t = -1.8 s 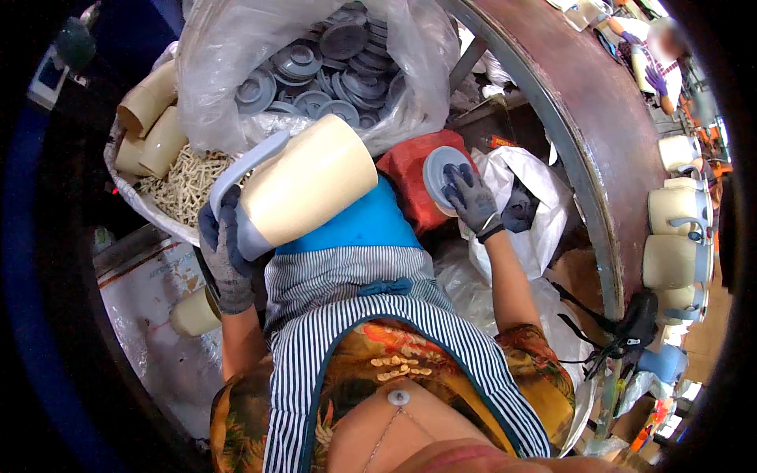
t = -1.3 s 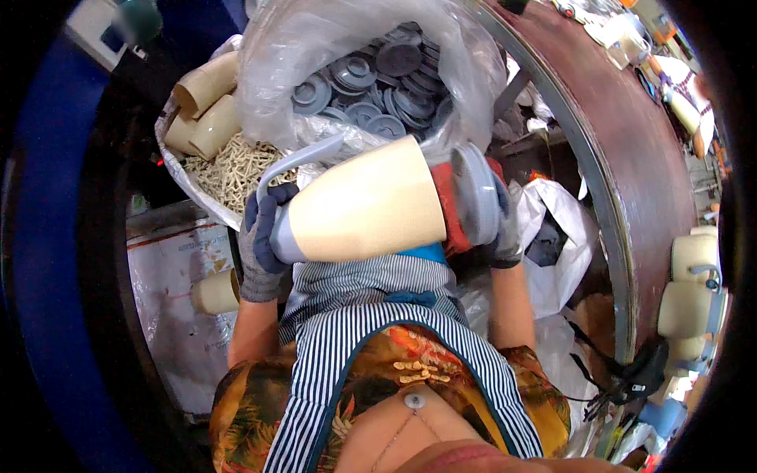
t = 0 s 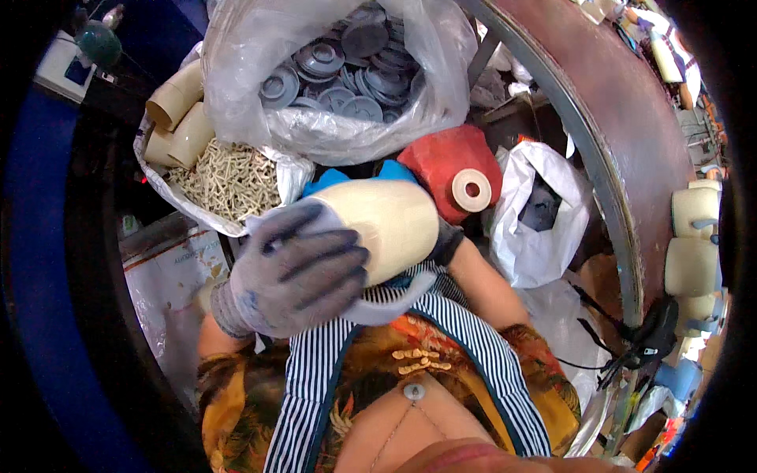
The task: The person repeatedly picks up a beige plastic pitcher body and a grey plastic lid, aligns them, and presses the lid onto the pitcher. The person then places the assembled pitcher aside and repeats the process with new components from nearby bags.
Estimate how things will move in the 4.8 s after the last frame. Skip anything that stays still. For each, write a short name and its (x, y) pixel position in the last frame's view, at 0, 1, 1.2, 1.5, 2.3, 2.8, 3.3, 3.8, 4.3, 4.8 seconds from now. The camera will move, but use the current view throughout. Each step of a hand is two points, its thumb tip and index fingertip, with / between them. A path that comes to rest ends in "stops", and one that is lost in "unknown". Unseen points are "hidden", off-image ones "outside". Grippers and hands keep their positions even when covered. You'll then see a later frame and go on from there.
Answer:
beige pitcher with grey handled top: (369, 231) (622, 105) (657, 88) stops
beige pitcher body: (209, 296) (220, 300) (174, 259) (330, 225) (355, 214) (369, 193) (378, 252) (369, 239) (368, 250) (370, 247)
left hand: (333, 301)/(348, 270) (195, 297)/(193, 306) (199, 282)/(186, 273) (328, 274)/(311, 228) (373, 268)/(372, 224) (297, 187)/(296, 151) (337, 172)/(361, 168) (328, 179)/(360, 177) (356, 209)/(360, 174) (331, 160)/(375, 169)
right hand: (412, 210)/(406, 195) (590, 122)/(590, 101) (378, 212)/(370, 153) (343, 276)/(357, 179) (350, 277)/(387, 209) (337, 237)/(389, 179) (507, 338)/(505, 344) (516, 354)/(522, 356) (453, 169)/(442, 185) (424, 160)/(421, 175)

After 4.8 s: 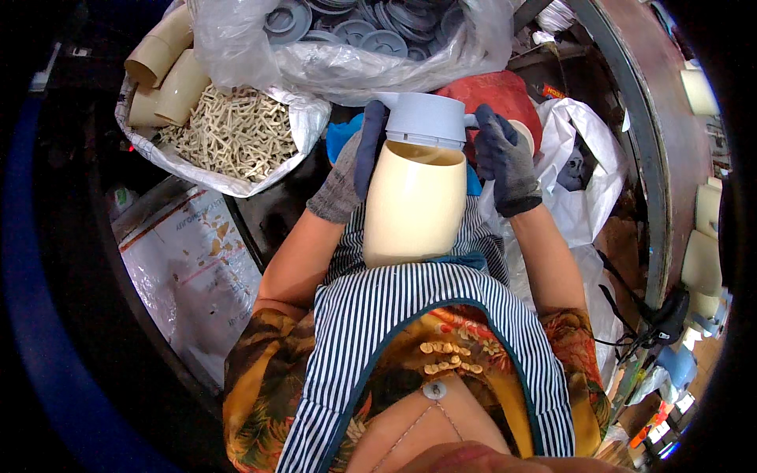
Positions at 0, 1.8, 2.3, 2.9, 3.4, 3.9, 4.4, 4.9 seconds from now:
beige pitcher body: (414, 206) (432, 215) (518, 116) (514, 105) (517, 116) (297, 28) (240, 18) (417, 83)
grey pitcher top with handle: (426, 121) (410, 139) (534, 65) (534, 84) (408, 86) (249, 126) (232, 168) (296, 149)
round grey base lid: hidden hidden hidden hidden hidden hidden (410, 30) (520, 124)
cream tape roll: (520, 137) (520, 137) (550, 177) (609, 80) (613, 131) (527, 88) hidden hidden
left hand: (369, 102)/(417, 114) (402, 155)/(401, 127) (527, 119)/(509, 36) (529, 123)/(516, 52) (572, 87)/(557, 37) (251, 124)/(233, 98) (220, 167)/(213, 156) (292, 140)/(278, 115)
right hand: (483, 110)/(476, 126) (470, 145)/(477, 123) (562, 171)/(565, 152) (623, 71)/(627, 49) (627, 113)/(625, 102) (480, 80)/(486, 59) (411, 28)/(421, 8) (518, 136)/(523, 109)

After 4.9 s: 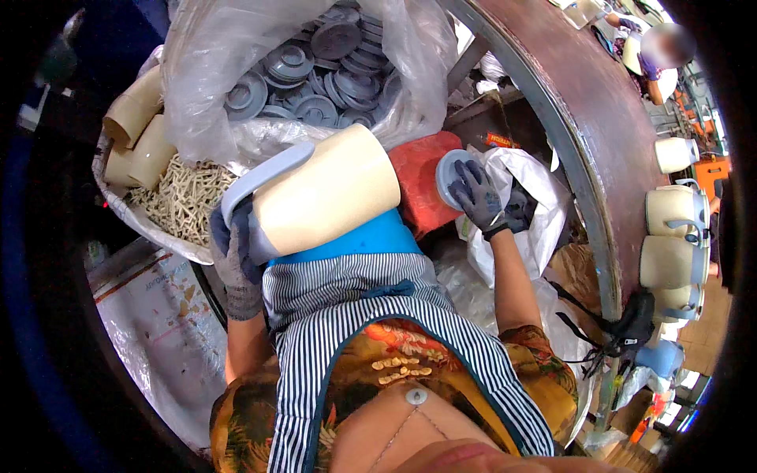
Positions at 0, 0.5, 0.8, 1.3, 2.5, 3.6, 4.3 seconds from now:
beige pitcher body: (325, 192) (352, 221) (349, 237) (355, 231) (626, 99) stops
grey pitcher top with handle: (251, 227) (265, 247) (257, 251) (299, 279) hidden hidden hidden
round grey base lid: (457, 180) (437, 190) (442, 237) hidden hidden hidden hidden
beige pitcher body: hidden hidden hidden (192, 361) (242, 232) (324, 280) (327, 279)
left hand: (247, 220)/(234, 197) (255, 218)/(271, 206) (262, 210)/(276, 199) (324, 300)/(304, 244) (219, 297)/(219, 269) (327, 256)/(321, 236) (246, 217)/(301, 188)
right hand: (455, 192)/(458, 165) (438, 196)/(439, 154) (432, 253)/(439, 210) (404, 219)/(393, 199) (310, 292)/(297, 180) (354, 309)/(352, 220) (362, 299)/(341, 217)

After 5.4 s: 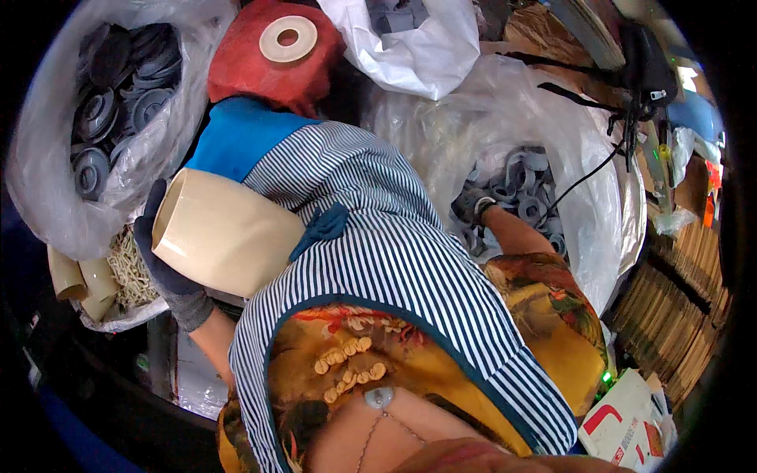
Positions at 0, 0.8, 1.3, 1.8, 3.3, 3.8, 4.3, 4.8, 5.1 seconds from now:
beige pitcher body: (227, 232) (227, 231) (240, 214) (245, 211) (166, 143) (236, 54) (212, 61) (121, 145) (140, 240)
grey pitcher top with handle: hidden (526, 163) (167, 149) (189, 143) (100, 112) (226, 11) (211, 13) (114, 187) (151, 296)
cream tape roll: (287, 39) (287, 39) (287, 39) (287, 39) (310, 29) outside outside (288, 44) (290, 44)
left hand: (137, 223)/(157, 187) (147, 230)/(161, 195) (199, 189)/(181, 164) (159, 180)/(190, 144) (118, 148)/(96, 112) (261, 38)/(194, 7) (207, 54)/(155, 29) (130, 182)/(101, 172) (144, 299)/(137, 295)
right hand: (466, 217)/(459, 204) (500, 188)/(506, 179) (175, 106)/(186, 110) (200, 106)/(202, 104) (313, 19)/(319, 0) unknown

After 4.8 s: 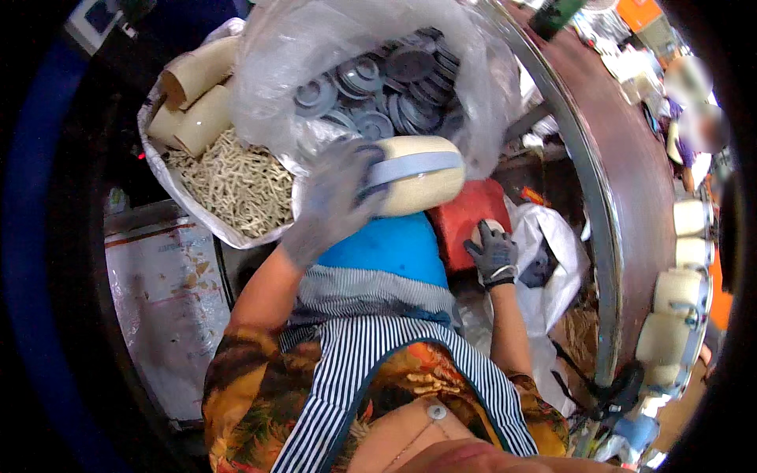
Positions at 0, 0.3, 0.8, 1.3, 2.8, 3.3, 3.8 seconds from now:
beige pitcher body: (414, 176) (292, 196) (281, 195) (264, 227) (383, 279) (616, 269) hidden
grey pitcher top with handle: (369, 175) (240, 228) (230, 236) (210, 284) (302, 325) hidden hidden
round grey base lid: hidden hidden (319, 103) (397, 256) (450, 269) hidden hidden
left hand: (382, 192)/(378, 154) (233, 221)/(227, 207) (220, 218)/(222, 211) (183, 269)/(196, 244) (312, 337)/(309, 297) (455, 289)/(483, 200) (380, 246)/(391, 212)
right hand: (470, 240)/(484, 217) (347, 118)/(349, 104) (326, 90)/(323, 91) (392, 291)/(403, 249) (431, 252)/(423, 221) (640, 287)/(655, 280) unknown

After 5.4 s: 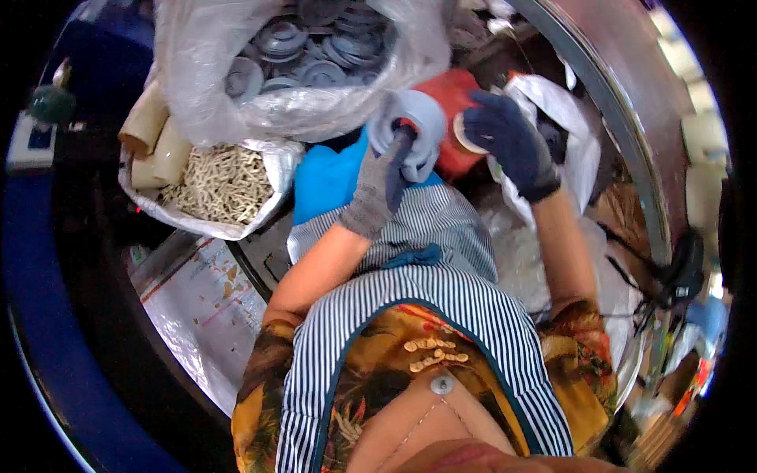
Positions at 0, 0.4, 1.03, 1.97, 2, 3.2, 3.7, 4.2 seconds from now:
beige pitcher body: hidden hidden (188, 283) (268, 210) (278, 207) (317, 169) (380, 209) (383, 207)
grey pitcher top with handle: (407, 130) (453, 98) (481, 104) (453, 105) (453, 105) (453, 105) (458, 76) (348, 127)
left hand: (411, 138)/(413, 119) (321, 152)/(338, 135) (201, 301)/(203, 314) (251, 284)/(176, 260) (261, 282)/(184, 252) (240, 181)/(223, 156) (337, 162)/(351, 139) (299, 135)/(353, 129)
right hand: (484, 118)/(467, 107) (473, 122)/(476, 104) (493, 101)/(504, 78) (294, 265)/(237, 166) (296, 262)/(239, 162) (321, 237)/(319, 137) (487, 93)/(487, 88) (386, 103)/(388, 118)

